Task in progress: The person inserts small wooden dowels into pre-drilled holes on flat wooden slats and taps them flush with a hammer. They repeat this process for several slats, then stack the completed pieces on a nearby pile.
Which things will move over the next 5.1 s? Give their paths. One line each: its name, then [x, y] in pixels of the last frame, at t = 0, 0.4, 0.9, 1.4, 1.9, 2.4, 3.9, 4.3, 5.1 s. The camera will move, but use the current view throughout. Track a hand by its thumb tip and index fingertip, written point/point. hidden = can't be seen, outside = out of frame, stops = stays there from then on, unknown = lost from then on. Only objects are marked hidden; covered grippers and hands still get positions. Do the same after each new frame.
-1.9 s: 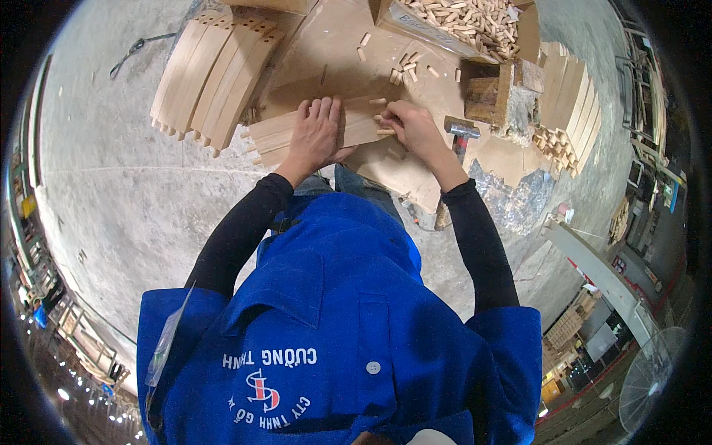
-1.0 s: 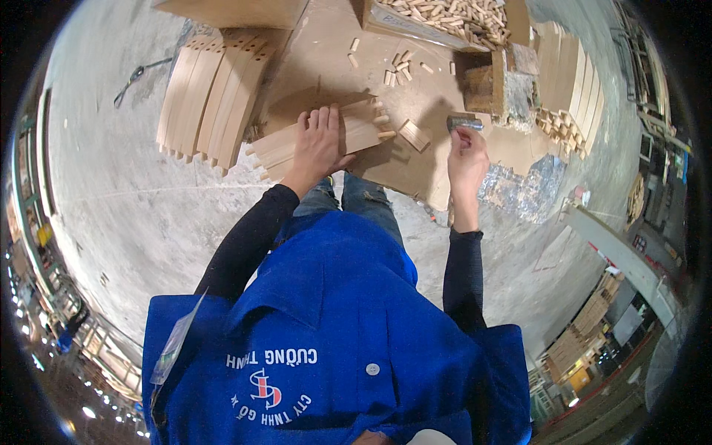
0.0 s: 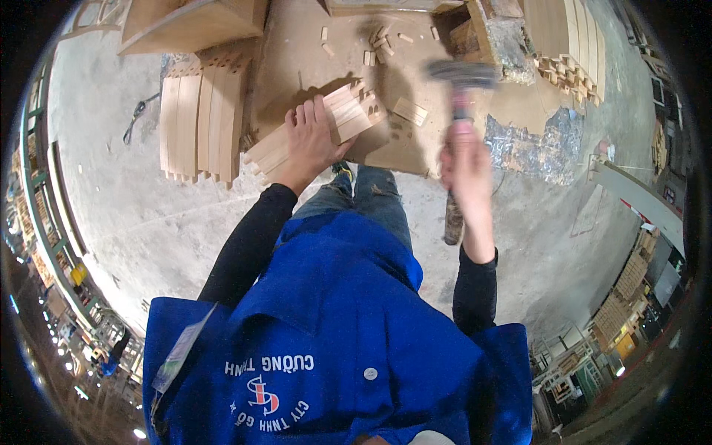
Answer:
hammer with red-collared handle: [461, 136] [444, 145] [466, 111] [488, 94] [507, 86] [491, 118] [400, 433] stops
small flat wooden gauge block: [409, 111] [409, 111] [409, 111] [409, 111] [409, 111] [409, 111] [453, 84] [314, 168] [294, 170]
bundle of wooden slats: [315, 131] [316, 131] [315, 131] [315, 129] [316, 131] [315, 129] [289, 183] [281, 238] [268, 247]
left hand: [355, 138]/[319, 95] [354, 138]/[320, 97] [353, 137]/[318, 94] [356, 137]/[320, 95] [356, 136]/[319, 95] [359, 134]/[320, 93] [297, 231]/[287, 117] [275, 290]/[260, 160] [269, 313]/[249, 144]
right hand: [463, 126]/[443, 145] [449, 132]/[434, 157] [460, 101]/[441, 122] [488, 98]/[458, 118] [496, 83]/[462, 95] [479, 104]/[453, 115] [428, 105]/[429, 93] [348, 192]/[356, 130] [333, 198]/[346, 129]

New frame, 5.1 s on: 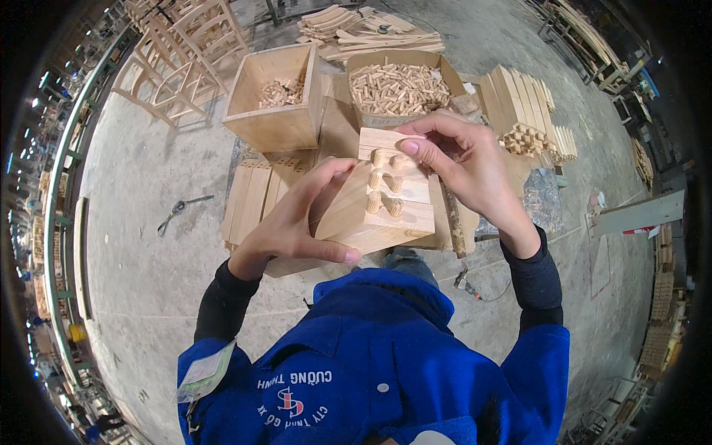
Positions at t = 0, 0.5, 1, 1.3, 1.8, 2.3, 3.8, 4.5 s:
hammer with red-collared handle: [453, 211] [453, 211] [453, 211] [453, 211] [453, 211] [449, 191] [421, 244] [516, 194]
small flat wooden gauge block: [389, 146] [401, 161] [412, 154] [408, 168] [428, 127] [422, 189] stops
bundle of wooden slats: [362, 211] [376, 216] [380, 208] [379, 212] [368, 189] [356, 215] [348, 224] [366, 218]
left hand: [355, 263]/[355, 163] [374, 260]/[374, 163] [384, 249]/[388, 157] [382, 241]/[382, 153] [384, 215]/[372, 145] [380, 225]/[367, 188] [372, 235]/[361, 195] [385, 234]/[366, 194]
right hand: [405, 144]/[403, 136] [422, 163]/[418, 149] [433, 155]/[430, 138] [429, 173]/[424, 152] [446, 135]/[440, 130] [440, 200]/[452, 190] [418, 239]/[418, 247] [504, 190]/[494, 195]

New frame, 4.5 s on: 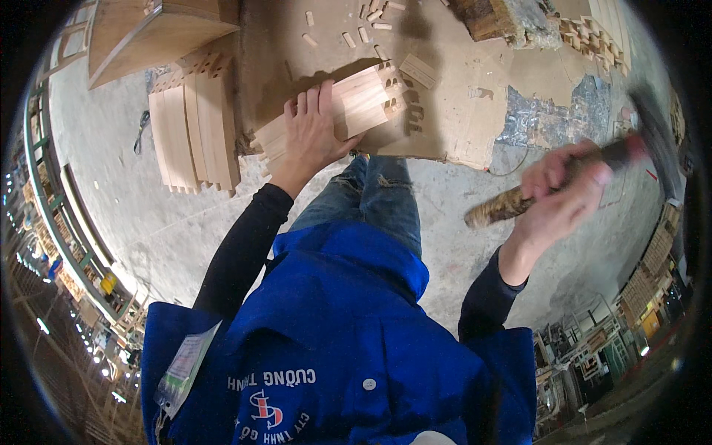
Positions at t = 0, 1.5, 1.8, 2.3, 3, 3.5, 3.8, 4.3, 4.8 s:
hammer with red-collared handle: [584, 167] [428, 134] [470, 109] [470, 121] stops
bundle of wooden slats: [332, 115] [327, 113] [324, 109] [407, 113] [512, 150] [512, 164] [503, 163] [511, 189] [602, 260]
left hand: [362, 134]/[328, 80] [362, 126]/[327, 76] [357, 126]/[324, 78] [425, 156]/[381, 66] [488, 170]/[580, 106] [482, 181]/[602, 132] [477, 199]/[595, 136] [487, 221]/[582, 177] [582, 272]/[623, 244]
right hand: [569, 152]/[549, 147] [431, 122]/[438, 123] [458, 106]/[470, 106] [560, 149]/[560, 122] [611, 220]/[634, 213] [611, 234]/[631, 227] [599, 250]/[614, 249] [579, 274]/[585, 271] [587, 284]/[597, 255]

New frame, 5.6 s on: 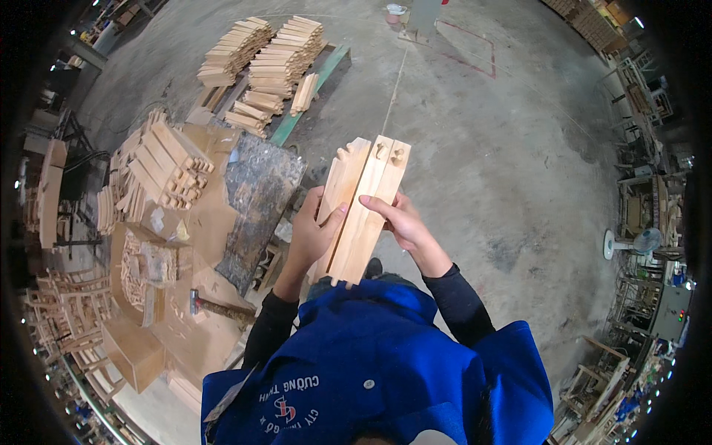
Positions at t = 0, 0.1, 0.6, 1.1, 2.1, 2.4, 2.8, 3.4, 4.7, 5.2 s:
bundle of wooden slats: [343, 206] [337, 191] [333, 165] [370, 94] [314, 34] [300, 39] [229, 75] [164, 146] hidden hidden
single wooden slat with dowels: [373, 211] [368, 199] [340, 143] [376, 79] [322, 15] [305, 21] [272, 43] [280, 77] [316, 99] [310, 97]
left hand: [339, 206]/[335, 192] [343, 192]/[331, 181] [340, 170]/[308, 148] [382, 89]/[354, 83] [319, 18]/[295, 30] [299, 20]/[275, 40] [217, 65]/[216, 86] [148, 166]/[143, 169] [118, 247]/[111, 260] [137, 264]/[128, 272]
right hand: [364, 198]/[362, 189] [360, 185]/[361, 179] [342, 135]/[325, 150] [378, 75]/[362, 94] [316, 18]/[315, 27] [296, 23]/[294, 33] [259, 48]/[262, 57] [274, 85]/[280, 82] [313, 98]/[324, 101] [320, 83]/[325, 85]

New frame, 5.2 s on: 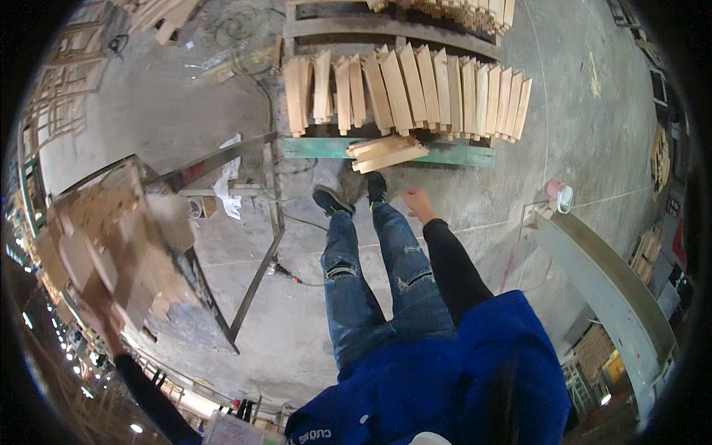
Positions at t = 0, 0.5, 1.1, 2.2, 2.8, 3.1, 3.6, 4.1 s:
left hand: [82, 294]/[72, 285] [109, 348]/[92, 350] [383, 377]/[382, 375] [233, 360]/[234, 357] [132, 326]/[126, 324] [114, 297]/[105, 301] [113, 286]/[105, 292] [104, 283]/[89, 279]
right hand: [400, 193]/[403, 192] [416, 207]/[417, 209] [322, 321]/[319, 314] [204, 307]/[206, 305] [157, 319]/[165, 318] [147, 329]/[151, 326] [146, 307]/[143, 298] [151, 310]/[149, 305]

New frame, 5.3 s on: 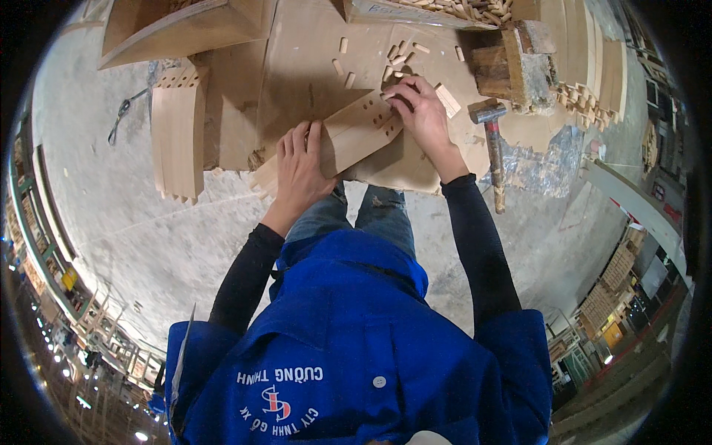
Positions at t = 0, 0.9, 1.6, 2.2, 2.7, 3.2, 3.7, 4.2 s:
small wooden dowel: [387, 96] [385, 117] [385, 117] [387, 116] hidden hidden hidden hidden
small wooden dowel: hidden [400, 76] [400, 76] [377, 102] [376, 90] hidden hidden hidden
small wooden dowel: [349, 80] [349, 80] [349, 80] [349, 80] [349, 80] [349, 80] [351, 84] [405, 128]
right hand: [395, 101]/[392, 90] [391, 118]/[393, 113] [398, 97]/[401, 88] [388, 104]/[385, 96] [393, 101]/[378, 92] [347, 76]/[361, 65] [361, 86]/[366, 76] [408, 124]/[410, 121]

